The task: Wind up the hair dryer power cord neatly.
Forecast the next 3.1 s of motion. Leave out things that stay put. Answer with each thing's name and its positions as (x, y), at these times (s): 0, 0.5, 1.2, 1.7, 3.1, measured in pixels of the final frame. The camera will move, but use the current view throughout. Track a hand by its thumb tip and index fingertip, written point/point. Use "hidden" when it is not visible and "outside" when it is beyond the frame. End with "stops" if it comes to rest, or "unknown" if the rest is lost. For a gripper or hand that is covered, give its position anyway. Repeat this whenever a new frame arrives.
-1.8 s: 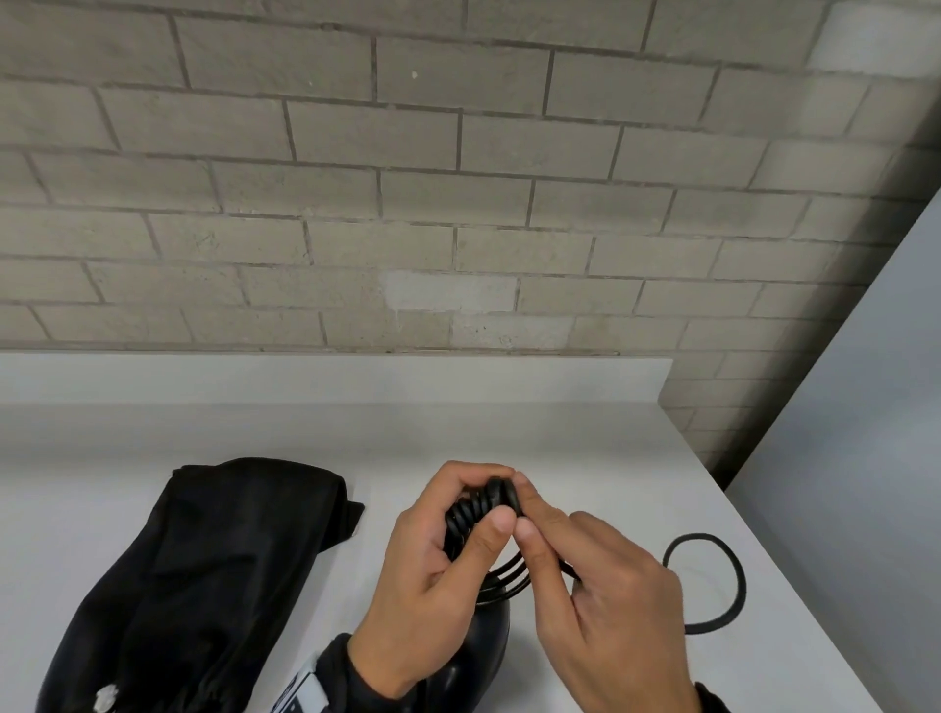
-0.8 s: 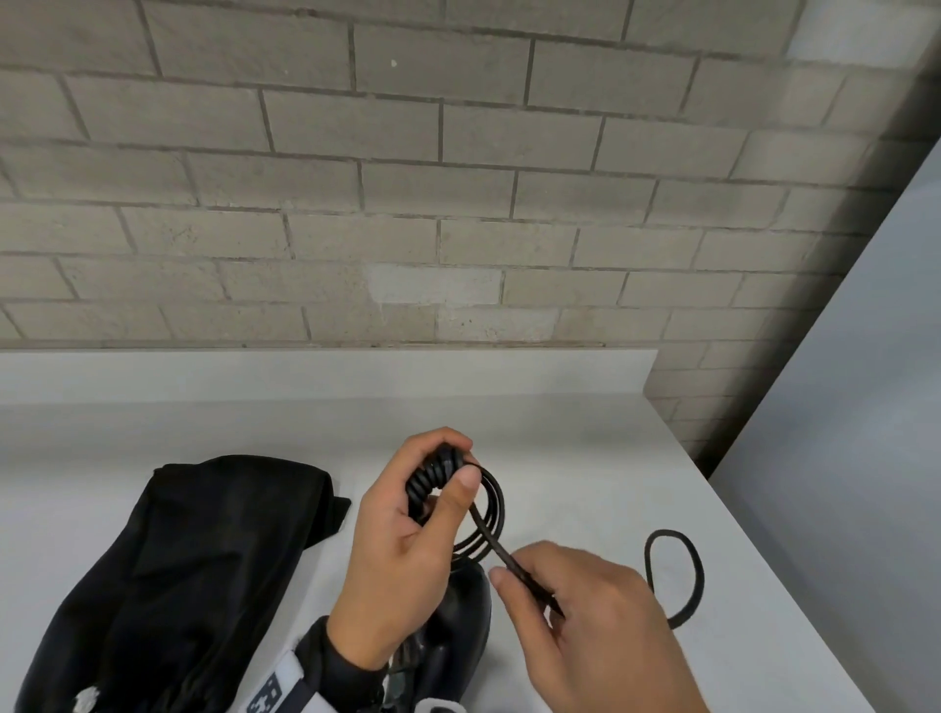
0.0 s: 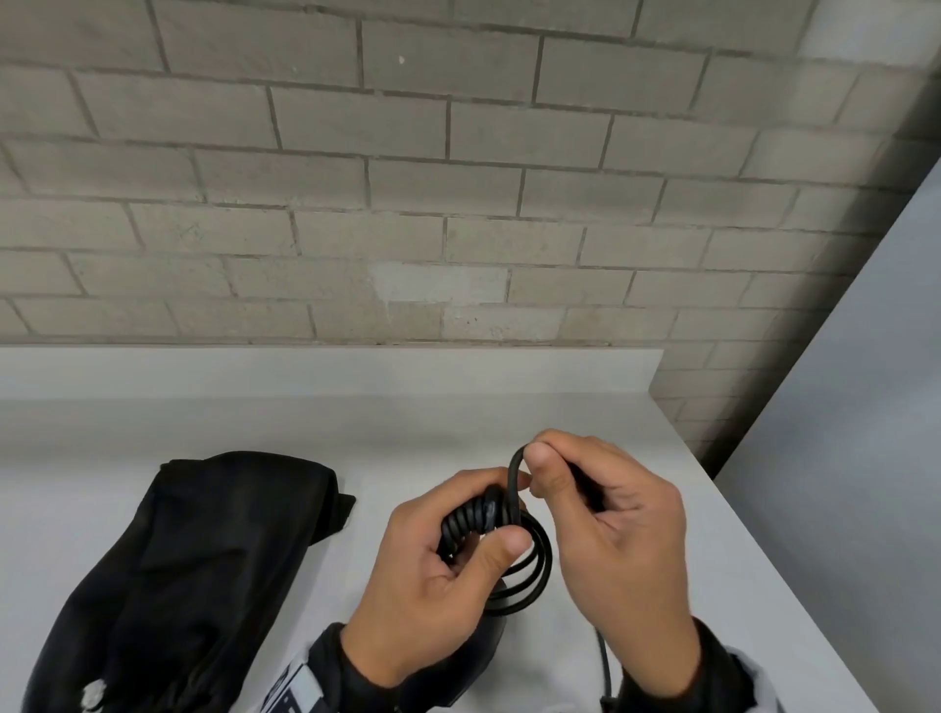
black power cord: (497, 532) (479, 529) (484, 498) (492, 502) (487, 484)
black hair dryer: (456, 665) (458, 656) (452, 633) (477, 653) (469, 650)
left hand: (530, 528)/(536, 479) (496, 504)/(503, 457) (516, 501)/(511, 441) (544, 518)/(536, 442) (521, 481)/(514, 471)
right hand: (533, 452)/(521, 475) (520, 487)/(507, 466) (536, 491)/(512, 450) (545, 506)/(508, 463) (509, 501)/(507, 525)

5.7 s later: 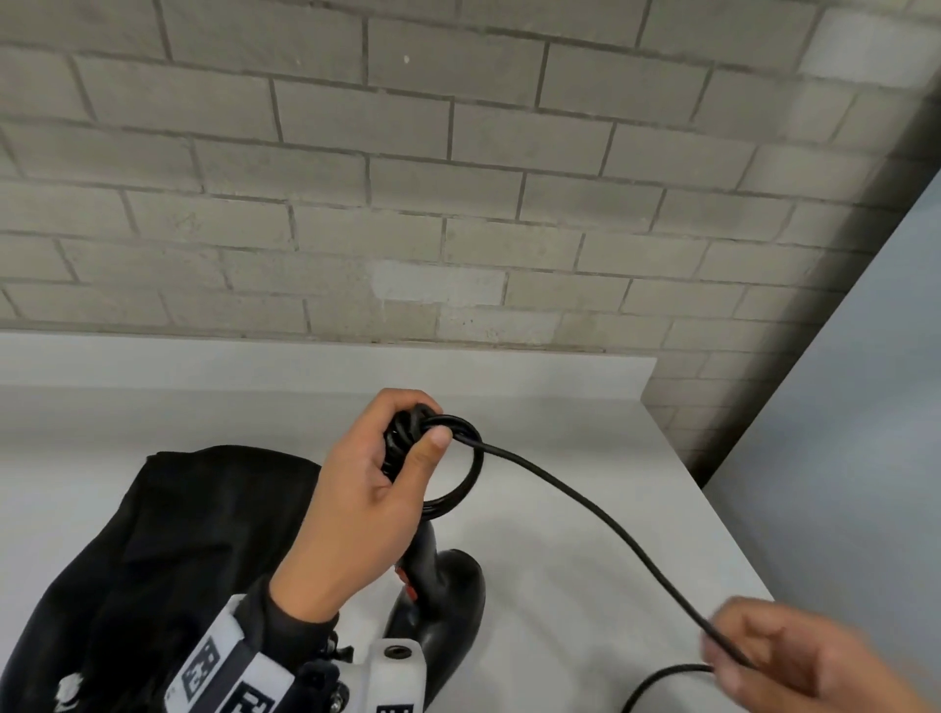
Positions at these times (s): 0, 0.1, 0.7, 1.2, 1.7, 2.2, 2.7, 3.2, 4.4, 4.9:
black power cord: (432, 453) (446, 459) (455, 469) (482, 493) (499, 514) (477, 484) (461, 468) (470, 485) (467, 467) hidden
black hair dryer: (441, 603) (443, 610) (440, 624) (442, 631) (447, 646) (452, 628) (440, 627) (439, 633) (436, 608) hidden
left hand: (450, 430)/(446, 421) (469, 443)/(464, 433) (471, 438)/(473, 425) (508, 491)/(492, 467) (513, 500)/(517, 477) (487, 474)/(503, 435) (474, 452)/(479, 456) (485, 463)/(480, 460) (485, 449)/(483, 448) unknown
right hand: (705, 686)/(700, 661) (614, 652)/(608, 577) (525, 498)/(509, 477) (547, 458)/(540, 475) (498, 425)/(492, 426) (507, 482)/(486, 442) (485, 490)/(486, 477) (538, 460)/(546, 536) (634, 599)/(680, 601) unknown

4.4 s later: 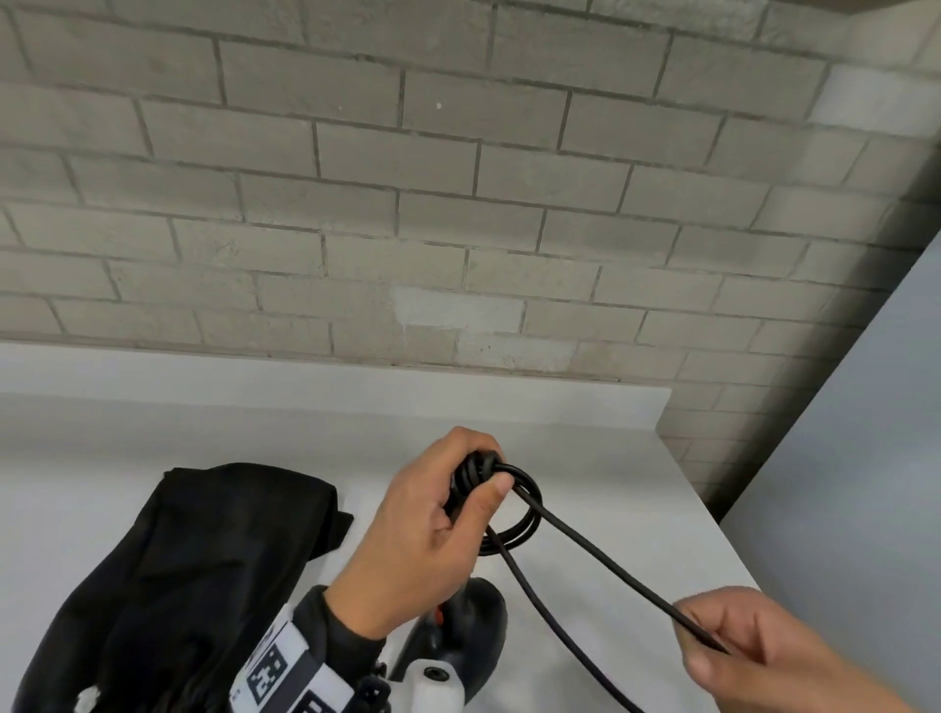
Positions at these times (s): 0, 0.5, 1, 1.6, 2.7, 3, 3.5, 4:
black power cord: (491, 494) hidden hidden (484, 499) (511, 533) (499, 517) (504, 524) (499, 509)
black hair dryer: (462, 632) hidden hidden (468, 642) (475, 671) (470, 660) stops

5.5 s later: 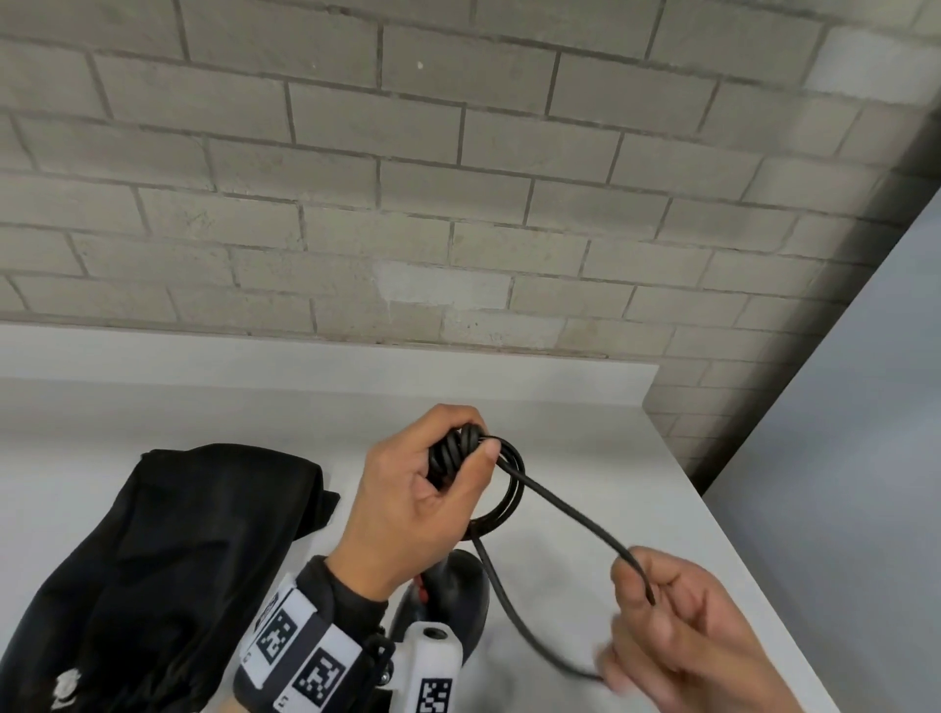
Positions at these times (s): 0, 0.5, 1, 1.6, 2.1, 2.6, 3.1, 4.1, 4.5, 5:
black power cord: hidden hidden hidden (468, 460) (489, 490) (489, 502) (475, 484) (473, 472) (468, 476) (485, 484)
black hair dryer: hidden hidden hidden (447, 603) (457, 615) (458, 626) (453, 622) stops

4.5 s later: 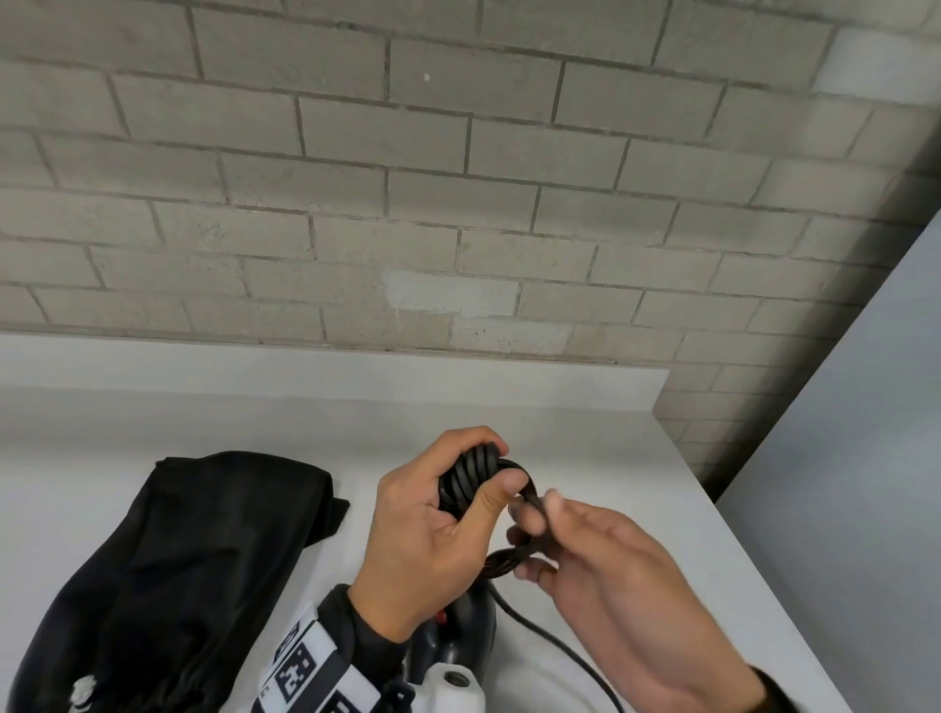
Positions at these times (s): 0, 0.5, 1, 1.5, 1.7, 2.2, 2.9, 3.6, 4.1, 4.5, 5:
black power cord: (479, 485) (497, 494) (469, 473) (475, 474) (486, 481) (490, 479) (507, 515) (501, 527) (483, 501) (498, 495) (507, 495)
black hair dryer: (456, 632) (461, 631) (460, 611) (462, 608) (468, 609) (471, 616) (473, 638) (475, 654) (469, 645) (465, 634) (479, 625)
left hand: (523, 474)/(509, 453) (540, 476)/(525, 461) (501, 458)/(493, 444) (518, 463)/(500, 446) (530, 468)/(511, 448) (531, 466)/(512, 446) (555, 522)/(533, 485) (543, 514)/(530, 493) (520, 482)/(508, 473) (551, 497)/(544, 458) (545, 479)/(532, 461)
right hand: (542, 492)/(533, 540) (596, 518)/(579, 569) (688, 625)/(710, 654) (749, 582)/(786, 653) (754, 581)/(781, 642) (555, 583)/(576, 556) (584, 487)/(573, 500) (541, 484)/(525, 480) (503, 527)/(509, 475) (520, 513)/(557, 495) (525, 497)/(546, 491)

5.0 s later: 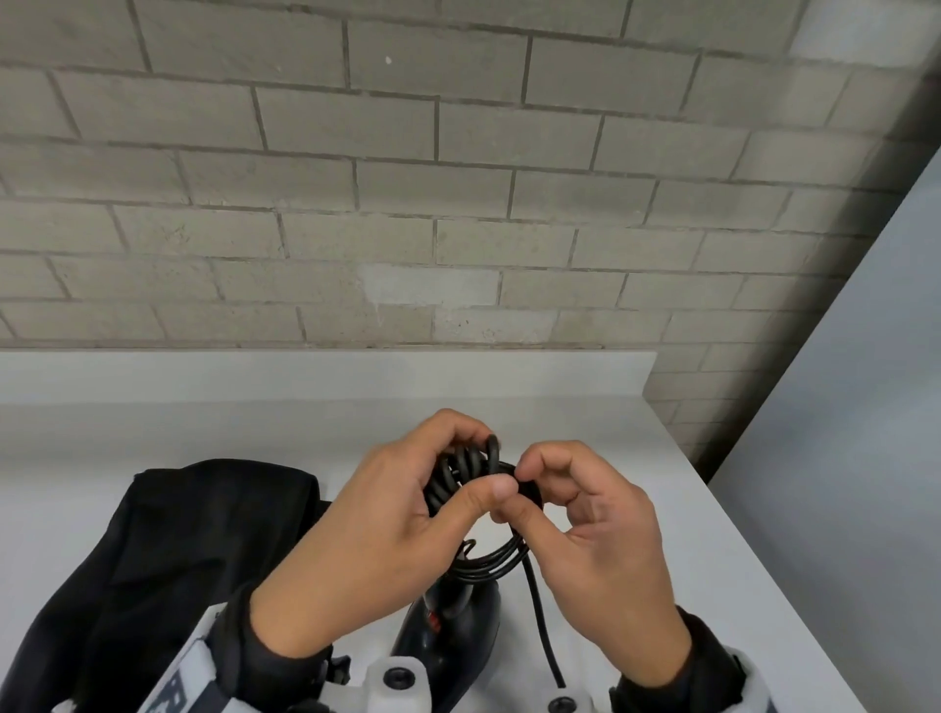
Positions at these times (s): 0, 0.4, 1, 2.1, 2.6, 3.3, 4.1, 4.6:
black power cord: (479, 494) (489, 496) (473, 468) (494, 480) (472, 484) (432, 460) (467, 499) (465, 497)
black hair dryer: (453, 632) (470, 629) (469, 624) (470, 620) (462, 623) (451, 610) (463, 627) (461, 628)
left hand: (518, 476)/(505, 457) (504, 478)/(504, 426) (492, 461)/(492, 442) (512, 451)/(494, 447) (489, 456)/(475, 448) (446, 432)/(437, 432) (507, 499)/(478, 462) (485, 472)/(476, 455)
right hand: (499, 495)/(521, 487) (492, 516)/(523, 502) (489, 501)/(484, 505) (601, 517)/(638, 561) (671, 596)/(721, 608) (665, 584)/(671, 614) (494, 404)/(481, 416) (499, 462)/(471, 465)

